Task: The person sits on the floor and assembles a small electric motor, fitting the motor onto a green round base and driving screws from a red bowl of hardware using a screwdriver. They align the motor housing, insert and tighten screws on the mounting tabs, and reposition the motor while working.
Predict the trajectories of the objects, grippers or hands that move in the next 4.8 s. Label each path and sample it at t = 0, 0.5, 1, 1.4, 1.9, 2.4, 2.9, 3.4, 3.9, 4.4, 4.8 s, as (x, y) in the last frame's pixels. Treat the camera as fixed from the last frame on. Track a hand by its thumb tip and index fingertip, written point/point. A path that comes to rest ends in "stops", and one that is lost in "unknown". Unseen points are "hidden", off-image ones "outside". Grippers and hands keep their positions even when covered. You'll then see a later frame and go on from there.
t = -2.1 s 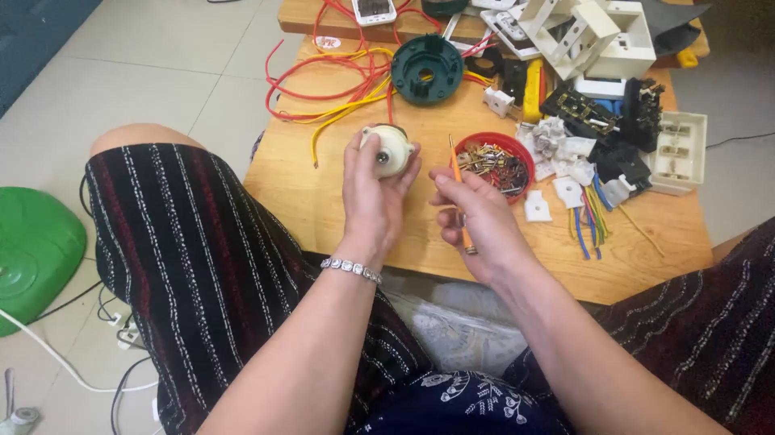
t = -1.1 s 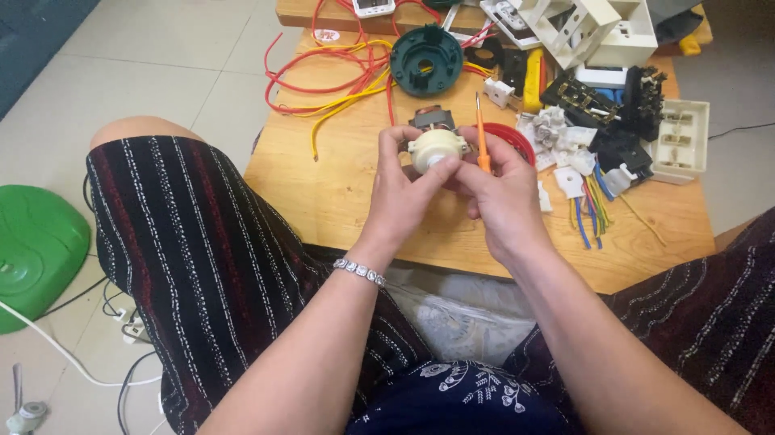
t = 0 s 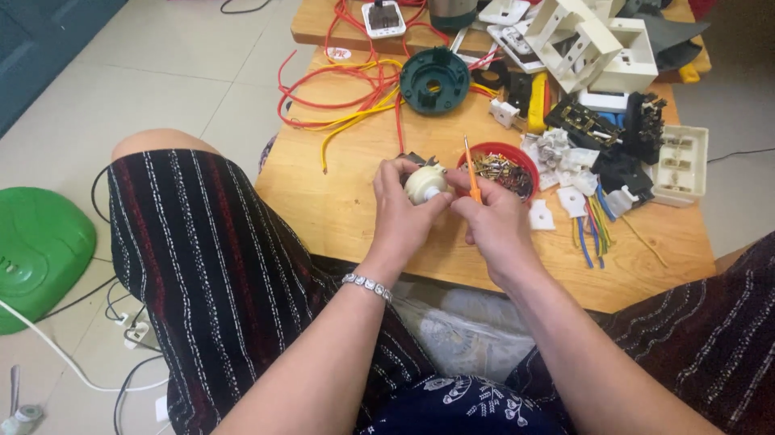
small electric motor with cream plastic end: (423, 179) (419, 182) (411, 176) (410, 173) (412, 173) (410, 171) (408, 167) (408, 167) (411, 167) stops
orange screwdriver: (475, 190) (469, 199) (458, 208) (464, 215) (464, 212) (462, 224) (461, 213) (461, 213) (461, 214) (466, 226) (466, 227)
left hand: (451, 197)/(417, 171) (446, 206)/(414, 149) (444, 197)/(415, 152) (439, 197)/(416, 153) (438, 196)/(415, 152) (428, 200)/(417, 152) (431, 193)/(417, 144) (430, 196)/(416, 148) (432, 195)/(419, 146) (435, 196)/(421, 145) (438, 196)/(423, 145)
right hand: (459, 208)/(453, 178) (455, 216)/(448, 185) (452, 219)/(456, 206) (463, 226)/(457, 214) (466, 223)/(457, 211) (463, 211)/(445, 212) (463, 211)/(452, 213) (458, 210)/(454, 215) (452, 217)/(457, 213) (460, 198)/(447, 209) (464, 201)/(445, 208)

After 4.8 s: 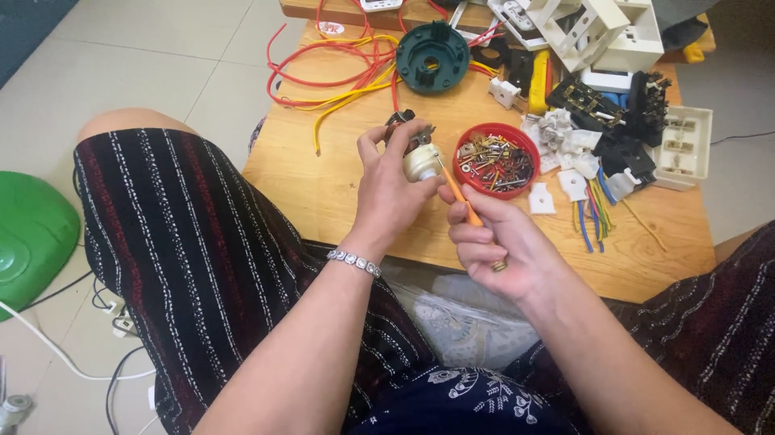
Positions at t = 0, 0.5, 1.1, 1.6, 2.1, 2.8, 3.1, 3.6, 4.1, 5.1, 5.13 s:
small electric motor with cream plastic end: (415, 149) (410, 150) (405, 148) (408, 152) (407, 149) (406, 150) (406, 151) (411, 151) (406, 151) (462, 164) (463, 162)
orange screwdriver: (470, 211) (465, 208) (457, 198) (459, 200) (462, 210) (460, 209) (455, 199) (461, 208) (463, 188) (512, 162) (516, 160)
left hand: (440, 179)/(424, 124) (435, 179)/(418, 125) (434, 179)/(410, 126) (435, 181)/(413, 130) (436, 180)/(413, 126) (434, 179)/(410, 126) (432, 179)/(409, 126) (437, 181)/(415, 129) (435, 156)/(393, 128) (427, 133)/(438, 152) (433, 134)/(438, 149)
right hand: (468, 184)/(448, 192) (461, 187)/(448, 186) (451, 182)/(441, 192) (457, 194)/(452, 176) (460, 184)/(447, 175) (449, 181)/(443, 188) (450, 197)/(446, 193) (457, 187)/(449, 192) (454, 176)/(454, 166) (468, 156)/(478, 154) (469, 158)/(480, 152)

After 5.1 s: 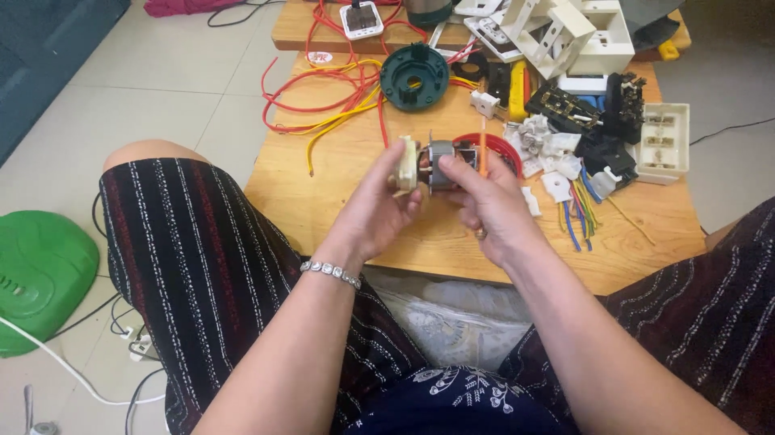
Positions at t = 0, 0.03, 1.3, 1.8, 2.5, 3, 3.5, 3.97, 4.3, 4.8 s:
small electric motor with cream plastic end: (437, 166) (438, 164) (458, 165) (460, 170) (458, 159) (442, 152) (385, 153) (389, 153) (428, 168) (435, 159)
orange screwdriver: (483, 160) (486, 157) (504, 167) (508, 166) (506, 164) (490, 161) (456, 163) (469, 154) (467, 162) (473, 155)
left hand: (400, 138)/(417, 156) (405, 140)/(416, 154) (448, 169)/(427, 143) (458, 186)/(436, 139) (441, 163)/(421, 143) (409, 139)/(416, 144) (364, 152)/(414, 171) (369, 156)/(416, 173) (397, 154)/(435, 199) (386, 148)/(439, 195)
right hand: (439, 157)/(451, 155) (441, 159)/(454, 153) (466, 151)/(476, 153) (471, 146)/(480, 162) (476, 144)/(479, 154) (448, 163)/(465, 139) (417, 180)/(425, 134) (434, 166)/(445, 132) (424, 189)/(444, 142) (426, 172)/(444, 147)

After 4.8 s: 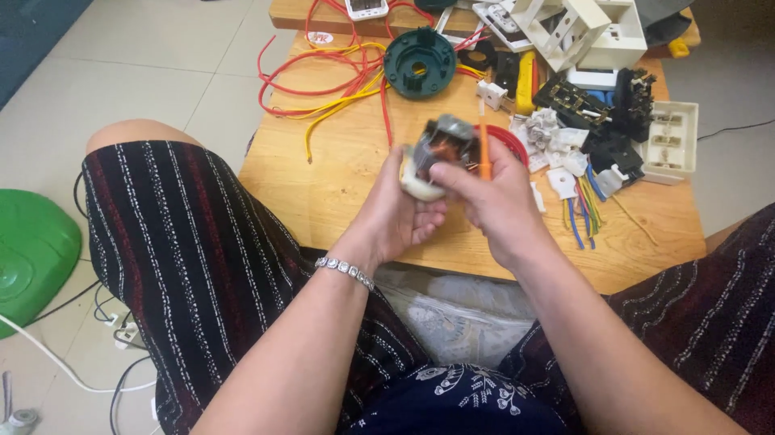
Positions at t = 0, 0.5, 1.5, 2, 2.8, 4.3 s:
small electric motor with cream plastic end: (441, 157) (459, 159) (430, 178) (428, 179) (396, 143) (379, 109)
orange screwdriver: (484, 155) (492, 163) (456, 176) (515, 159) (531, 210) (531, 210)
left hand: (390, 143)/(442, 193) (394, 128)/(417, 148) (397, 134)/(420, 155) (446, 187)/(422, 152) (424, 142)/(378, 123) (399, 122)/(361, 72)
right hand: (432, 170)/(451, 145) (450, 166)/(474, 147) (424, 195)/(451, 156) (512, 177)/(524, 143) (492, 165)/(487, 155) (451, 181)/(452, 150)

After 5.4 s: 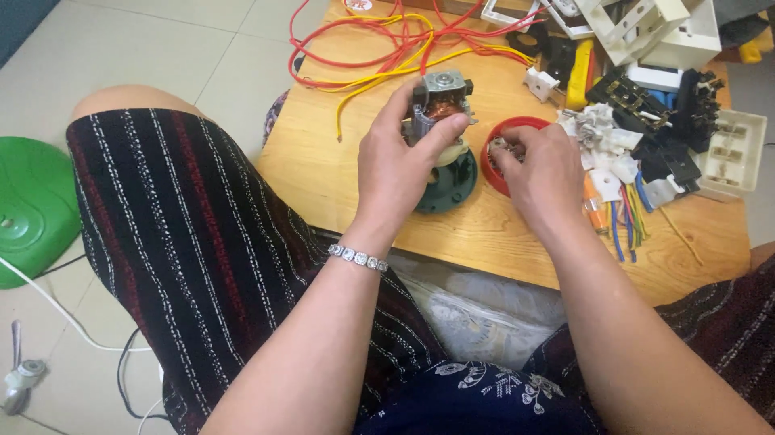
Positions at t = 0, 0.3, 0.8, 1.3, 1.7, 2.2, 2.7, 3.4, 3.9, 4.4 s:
small electric motor with cream plastic end: (441, 116) (444, 109) (462, 115) (466, 117) (469, 118) (471, 119) (474, 117) (478, 112) (535, 154) (454, 116)
small screw with beige head: hidden (513, 136) (511, 114) (509, 118) (507, 119) (508, 121) (508, 120) (518, 122) (565, 182) (494, 120)
left hand: (462, 125)/(424, 84) (469, 118)/(429, 74) (486, 129)/(447, 79) (490, 130)/(451, 80) (492, 133)/(455, 83) (495, 130)/(465, 80) (500, 129)/(462, 85) (502, 123)/(480, 68) (553, 182)/(536, 123) (471, 109)/(457, 95)
right hand: (497, 151)/(505, 141) (515, 141)/(524, 132) (525, 117)/(516, 97) (521, 124)/(512, 106) (521, 109)/(513, 114) (521, 113)/(517, 117) (517, 118)/(511, 118) (650, 64)/(572, 56) (681, 80)/(595, 60) (536, 137)/(537, 126)

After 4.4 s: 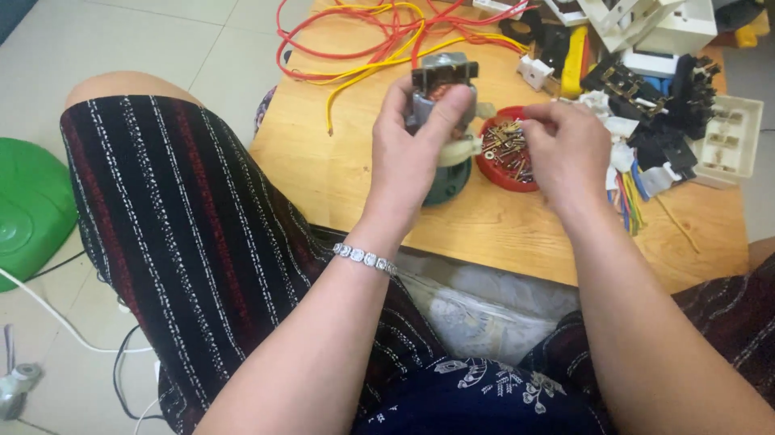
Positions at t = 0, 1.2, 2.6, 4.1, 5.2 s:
small electric motor with cream plastic end: (444, 106) (484, 140) (519, 111) (521, 111) (454, 161)
left hand: (461, 99)/(447, 85) (445, 88)/(494, 121) (461, 118)/(465, 91) (470, 126)/(471, 97) (380, 60)/(462, 54)
right hand: (530, 127)/(530, 116) (508, 91)/(503, 102) (511, 143)/(518, 88) (513, 145)/(515, 91) (457, 205)/(443, 146)

